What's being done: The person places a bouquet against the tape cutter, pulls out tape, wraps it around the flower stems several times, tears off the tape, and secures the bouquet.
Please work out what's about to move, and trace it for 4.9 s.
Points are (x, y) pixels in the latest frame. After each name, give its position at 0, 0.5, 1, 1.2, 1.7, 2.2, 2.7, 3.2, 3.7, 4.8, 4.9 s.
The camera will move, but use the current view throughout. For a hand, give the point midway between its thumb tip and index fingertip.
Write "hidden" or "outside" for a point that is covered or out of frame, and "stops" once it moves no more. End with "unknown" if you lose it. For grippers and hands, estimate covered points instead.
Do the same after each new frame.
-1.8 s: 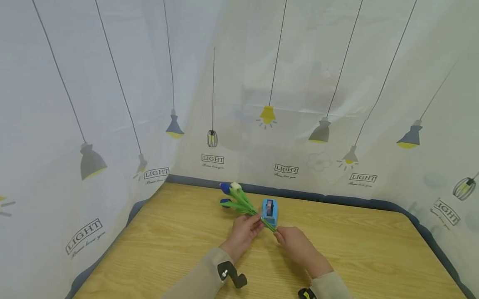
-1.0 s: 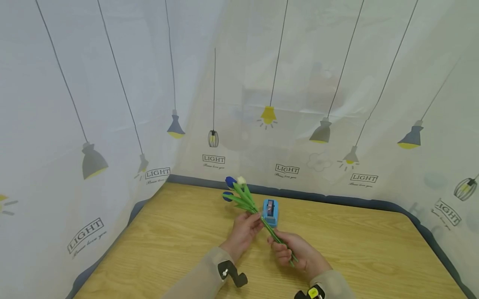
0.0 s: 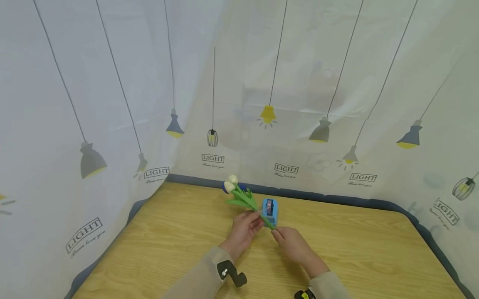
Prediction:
bouquet of blue and white tulips: (251, 205) (252, 208) (253, 215) (255, 216) (256, 218) (256, 217) (256, 213) (264, 195) (268, 200) (292, 183) (289, 182)
left hand: (260, 209) (260, 211) (261, 215) (264, 219) (266, 223) (265, 223) (265, 217) (268, 204) (271, 207) (284, 222) (284, 222)
right hand: (272, 232) (273, 235) (277, 219) (273, 217) (269, 218) (269, 222) (272, 220) (276, 217) (272, 222) (283, 204) (286, 200)

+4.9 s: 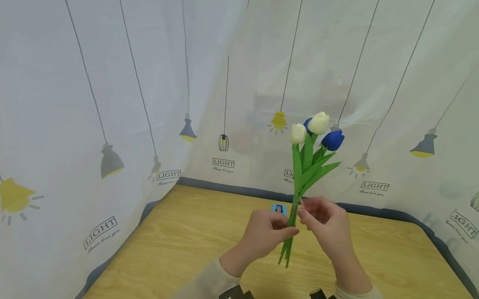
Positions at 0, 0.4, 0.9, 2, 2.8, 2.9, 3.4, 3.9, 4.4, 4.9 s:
bouquet of blue and white tulips: (300, 186) (303, 187) (303, 188) (305, 188) (314, 199) (313, 198) (314, 196) (317, 195) (317, 195) (308, 194)
left hand: (295, 227) (294, 227) (295, 227) (298, 231) (302, 241) (301, 240) (299, 237) stops
right hand: (297, 205) (300, 204) (311, 199) (315, 202) (300, 204) (301, 203) (299, 207) (300, 206) (302, 206) (297, 206)

